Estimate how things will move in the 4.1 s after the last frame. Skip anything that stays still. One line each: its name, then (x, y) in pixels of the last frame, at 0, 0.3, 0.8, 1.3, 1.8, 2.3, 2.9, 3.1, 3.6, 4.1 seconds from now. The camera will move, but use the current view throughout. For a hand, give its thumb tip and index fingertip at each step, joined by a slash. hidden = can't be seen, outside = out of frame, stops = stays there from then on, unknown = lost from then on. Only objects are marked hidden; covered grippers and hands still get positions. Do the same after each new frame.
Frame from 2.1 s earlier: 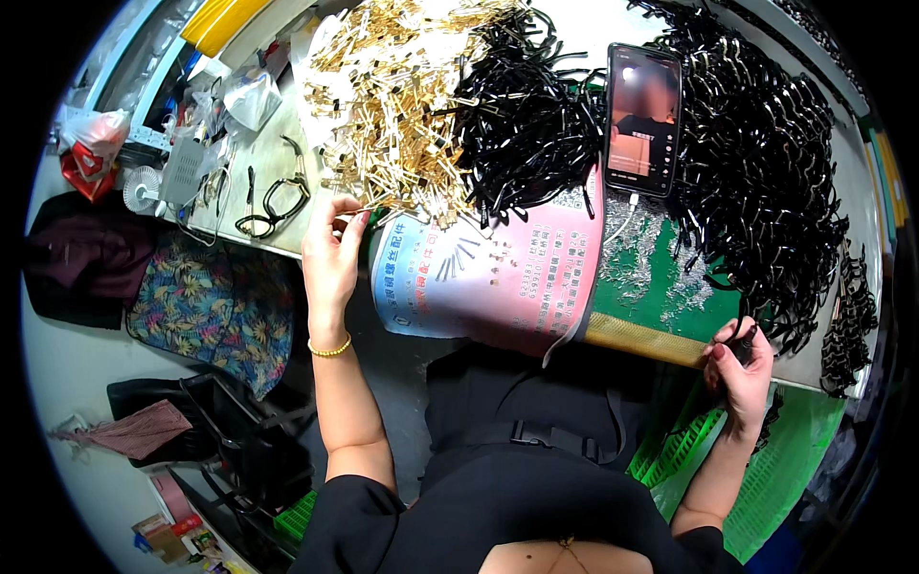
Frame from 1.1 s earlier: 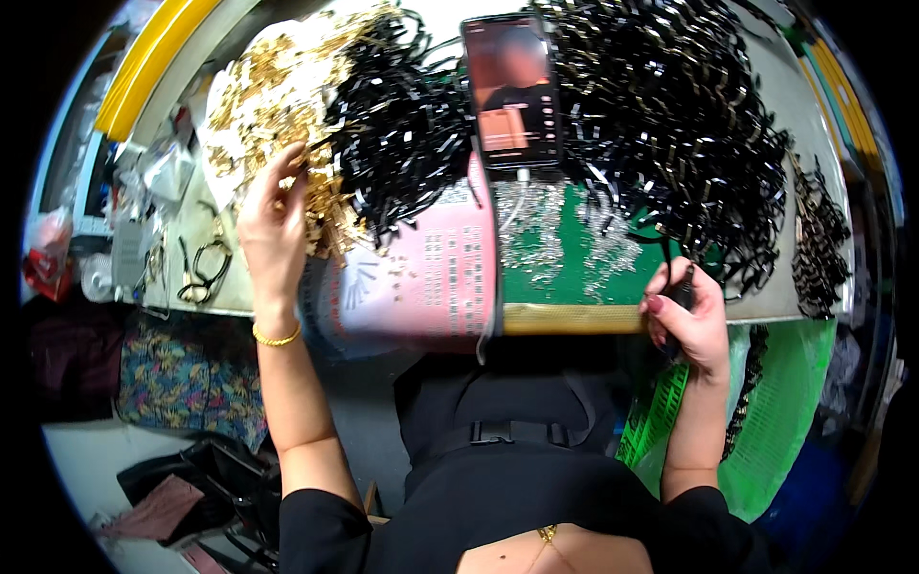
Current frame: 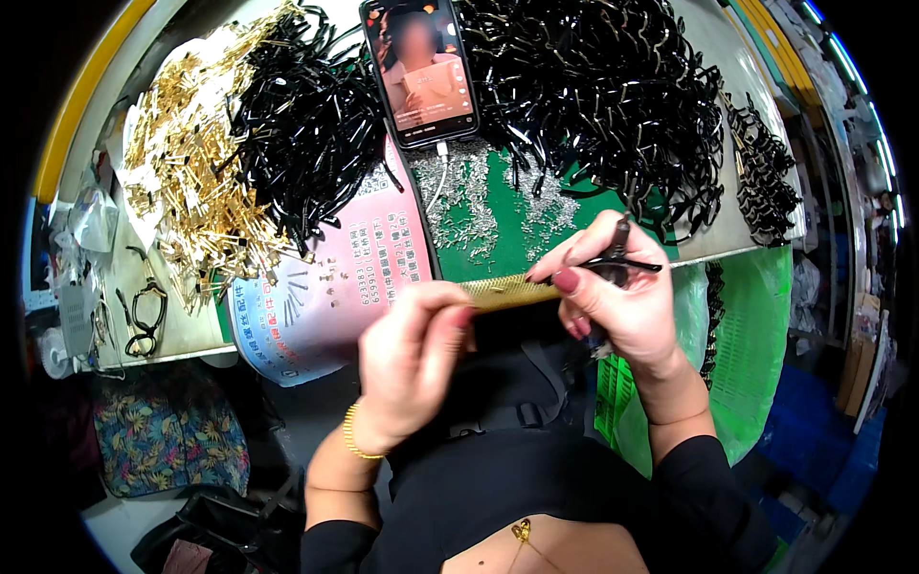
black electric screwdriver: (610, 273) (597, 285) (605, 284) (604, 295) hidden hidden (616, 314) (595, 348) (612, 352) hidden
black and gold temple arm: (603, 264) (586, 269) (582, 273) (525, 275) (490, 213) (506, 221) (485, 212) (491, 213) (516, 236) (360, 312)
left hand: (460, 310)/(465, 301) (490, 312)/(495, 300) (498, 320)/(501, 305) (465, 316)/(478, 305) (487, 291)/(489, 266) (499, 290)/(505, 267) (472, 283)/(482, 267) (477, 280)/(487, 265) (484, 288)/(486, 261) (357, 321)/(351, 301)
right hand: (557, 271)/(567, 264) (547, 279)/(554, 269) (551, 279)/(561, 272) (586, 307)/(581, 259) (588, 276)/(556, 244) (590, 272)/(553, 237) (569, 291)/(530, 238) (541, 301)/(503, 260) (548, 305)/(523, 276) (404, 189)/(395, 166)

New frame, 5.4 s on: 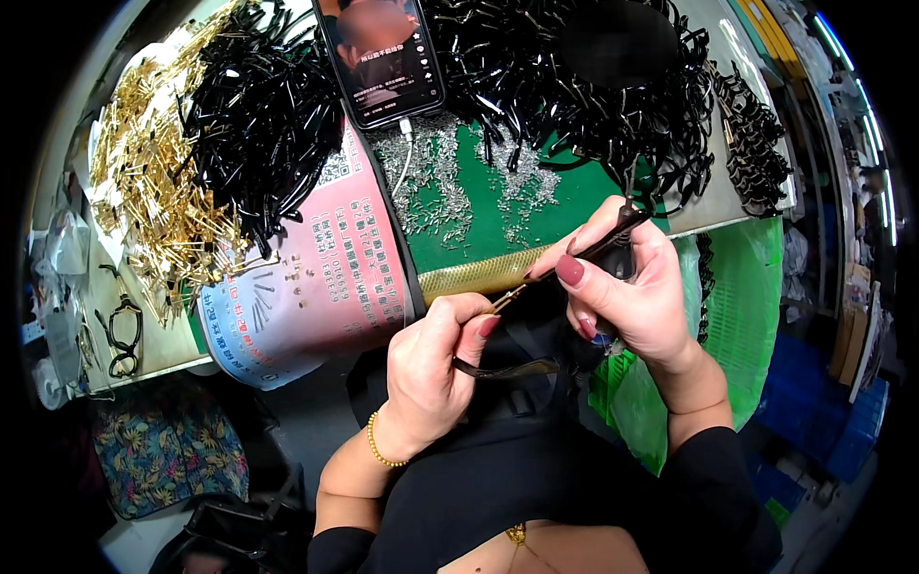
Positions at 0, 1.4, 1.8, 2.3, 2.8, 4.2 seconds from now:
black electric screwdriver: (615, 273) hidden hidden (616, 345) (700, 194) hidden
black and gold temple arm: (503, 372) (460, 272) (440, 259) (488, 272) hidden (223, 265)
black and gold temple arm: (574, 258) (459, 191) (448, 189) (476, 198) (339, 228) (185, 258)
left hand: (491, 317)/(483, 309) (471, 272)/(481, 250) (454, 269)/(468, 250) (448, 288)/(464, 232) (372, 266)/(388, 238) (263, 255)/(271, 225)
right hand: (556, 268)/(570, 252) (569, 258)/(532, 226) (563, 264)/(518, 228) (528, 289)/(493, 246) (691, 189)/(707, 168) (535, 269)/(489, 235)

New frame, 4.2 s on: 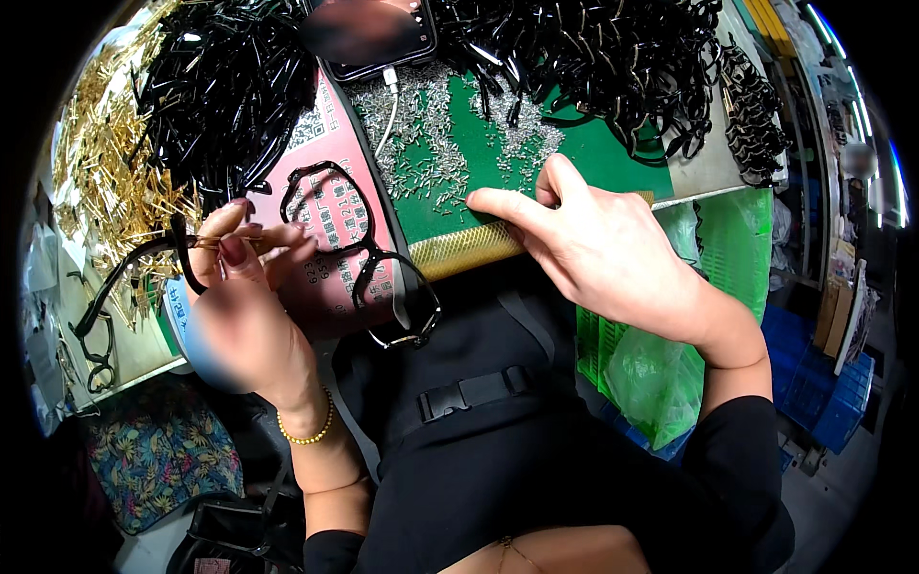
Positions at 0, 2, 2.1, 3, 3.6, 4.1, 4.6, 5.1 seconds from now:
black electric screwdriver: hidden hidden hidden (472, 220) (596, 195) (634, 225) (664, 251) hidden
black and gold temple arm: (184, 255) (369, 193) (374, 192) (351, 173) (359, 173) (270, 240) (203, 307) (334, 381)
black and gold temple arm: (141, 253) (302, 203) (311, 210) (287, 163) (299, 147) (237, 95) (237, 95) (207, 93)
black eyeglass frame front: (366, 251) (396, 327) (397, 328) (391, 330) (391, 332) (341, 223) (341, 223) (327, 189)
left hand: (227, 238)/(236, 201) (335, 228)/(352, 207) (336, 227)/(353, 208) (350, 222)/(350, 208) (352, 220)/(350, 206) (200, 170)/(196, 128) (253, 286)/(246, 271) (373, 313)/(353, 317)
right hand: (537, 234)/(487, 198) (492, 259)/(417, 235) (492, 260)/(417, 235) (483, 245)/(392, 224) (440, 241)/(397, 192) (544, 233)/(482, 200) (536, 239)/(451, 200) (480, 286)/(387, 270)

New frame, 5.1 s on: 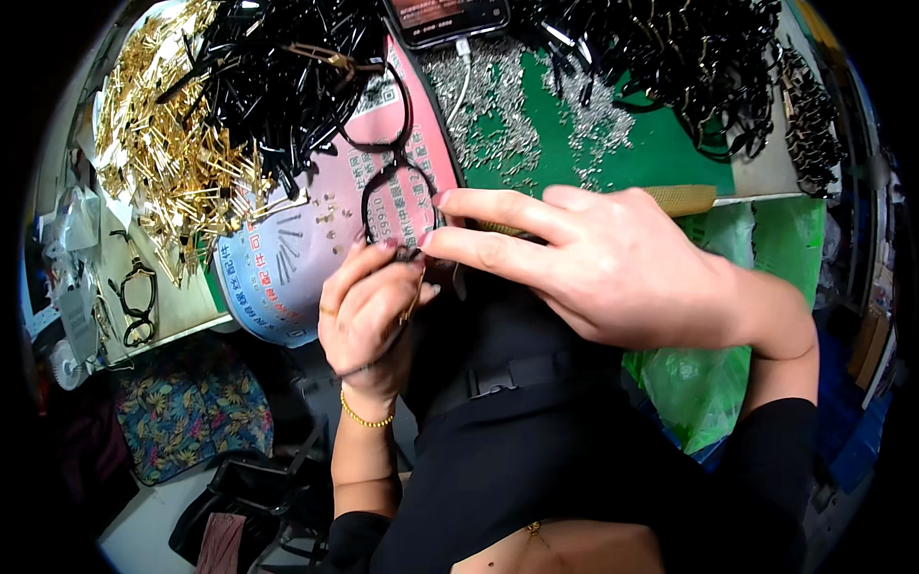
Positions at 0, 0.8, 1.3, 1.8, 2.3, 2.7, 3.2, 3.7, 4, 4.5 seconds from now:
black electric screwdriver: hidden hidden hidden (655, 188) (608, 206) (616, 197) (658, 210) (736, 163) (701, 111) (660, 239)
black and gold temple arm: (385, 349) (354, 360) (344, 329) (380, 350) hidden hidden hidden hidden hidden hidden
black and gold temple arm: (273, 50) (247, 49) (243, 53) (264, 39) (78, 301) hidden hidden hidden hidden hidden
black eyeglass frame front: (393, 155) (389, 151) (388, 146) (403, 147) (186, 359) (123, 322) hidden hidden hidden (130, 293)
left hand: (431, 283)/(412, 285) (418, 269)/(407, 265) (413, 268)/(407, 254) (421, 264)/(407, 265) (193, 347)/(188, 331) (132, 268)/(114, 264) (165, 257)/(160, 263) (128, 254)/(126, 251) (139, 229)/(135, 213) (534, 271)/(545, 251)
right hand: (544, 264)/(453, 239) (531, 256)/(455, 240) (534, 260)/(457, 243) (503, 245)/(465, 222) (575, 208)/(552, 188) (607, 181)/(581, 184) (622, 209)/(608, 182) (639, 119)/(641, 109) (655, 109)/(672, 97) (603, 258)/(588, 229)

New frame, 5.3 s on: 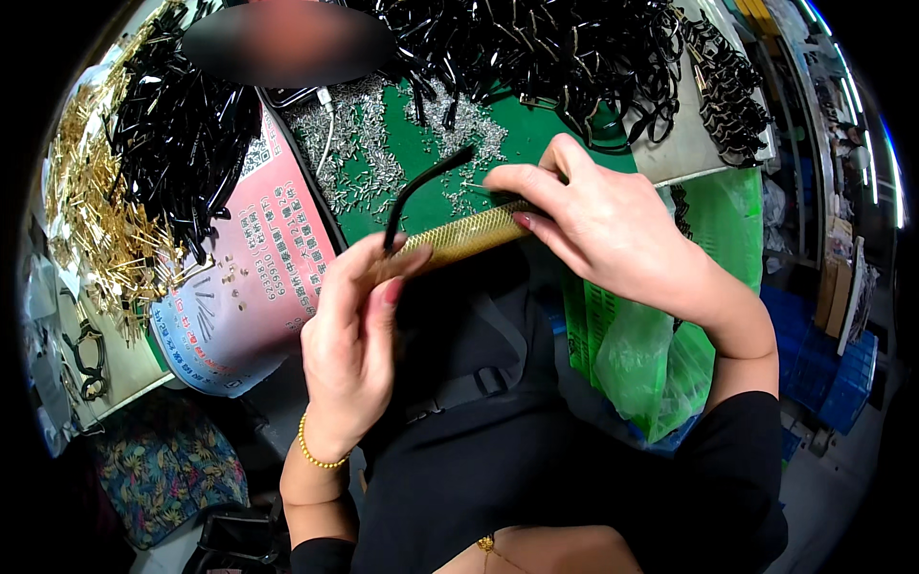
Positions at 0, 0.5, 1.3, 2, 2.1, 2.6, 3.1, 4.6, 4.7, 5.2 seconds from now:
black electric screwdriver: (538, 201) (548, 231) (565, 289) (280, 209) (295, 195) (381, 129) (442, 262) hidden hidden (535, 309)
black and gold temple arm: (414, 187) (413, 144) (414, 159) (191, 295) (228, 281) (244, 300) (327, 450) (311, 356) (301, 354) (296, 319)
black and gold temple arm: hidden hidden hidden hidden hidden hidden (373, 289) (352, 183) (346, 179) (340, 178)
left hand: (388, 281)/(390, 241) (407, 232)/(404, 193) (410, 247)/(414, 218) (183, 308)/(175, 280) (197, 284)/(192, 274) (223, 314)/(197, 319) (273, 324)/(267, 308) (369, 260)/(380, 242) (362, 257)/(377, 238) (359, 254)/(375, 234)
right hand: (539, 217)/(513, 184) (540, 217)/(495, 184) (483, 252)/(442, 212) (299, 217)/(272, 188) (268, 199)/(246, 181) (258, 208)/(249, 192) (394, 303)/(366, 268) (523, 225)/(474, 195) (520, 225)/(471, 194) (436, 264)/(393, 219)

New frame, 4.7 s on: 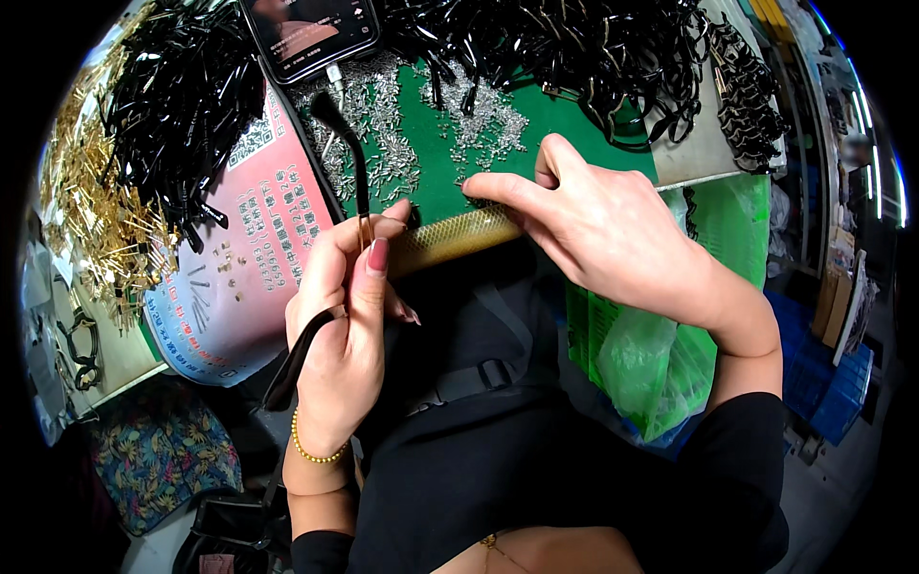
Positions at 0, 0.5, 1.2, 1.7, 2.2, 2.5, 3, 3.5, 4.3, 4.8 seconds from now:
black electric screwdriver: hidden (555, 312) (507, 223) (736, 201) (470, 230) hidden hidden hidden hidden (508, 212)
black and gold temple arm: (302, 349) (297, 310) (265, 334) (216, 438) (304, 356) (206, 355) (177, 214) (227, 208) (274, 168) (256, 181)
black and gold temple arm: (356, 161) (350, 159) (276, 210) (132, 316) (254, 178) (130, 234) (141, 162) (220, 178) (250, 149) (250, 151)
black eyeglass frame front: hidden hidden hidden (678, 197) (319, 279) (318, 256) (321, 256) (346, 321) stops
left hand: (371, 246)/(387, 226) (367, 243)/(385, 221) (322, 252)/(329, 223) (209, 328)/(202, 269) (284, 234)/(284, 207) (217, 239)/(227, 199) (223, 175)/(230, 147) (288, 216)/(295, 195) (300, 222)/(298, 198) (305, 212)/(301, 195)
right hand: (538, 219)/(489, 184) (453, 258)/(406, 206) (515, 235)/(522, 173) (677, 173)/(693, 168) (477, 252)/(451, 210) (506, 226)/(444, 189) (504, 223)/(423, 182) (456, 257)/(363, 230) (443, 239)/(361, 215) (435, 225)/(337, 215)

